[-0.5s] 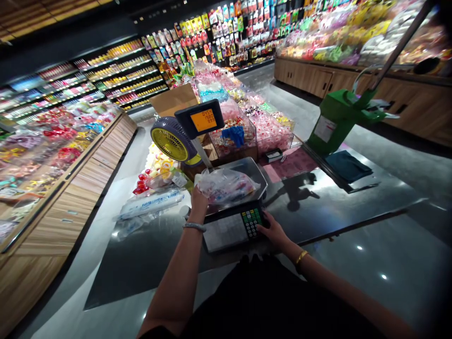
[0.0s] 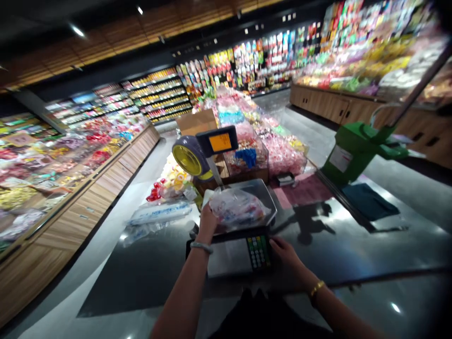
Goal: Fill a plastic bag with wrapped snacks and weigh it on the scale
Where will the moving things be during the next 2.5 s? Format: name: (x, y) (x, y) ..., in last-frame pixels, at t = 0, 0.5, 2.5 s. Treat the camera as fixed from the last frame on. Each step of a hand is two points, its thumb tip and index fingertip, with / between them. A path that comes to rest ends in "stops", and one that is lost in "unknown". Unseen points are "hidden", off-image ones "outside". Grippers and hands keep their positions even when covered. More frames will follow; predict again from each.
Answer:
left hand: (220, 206)/(220, 203) (221, 206)/(219, 202) (231, 235)/(227, 228)
right hand: (270, 240)/(268, 240) (282, 218)/(277, 210) (261, 199)/(267, 201)

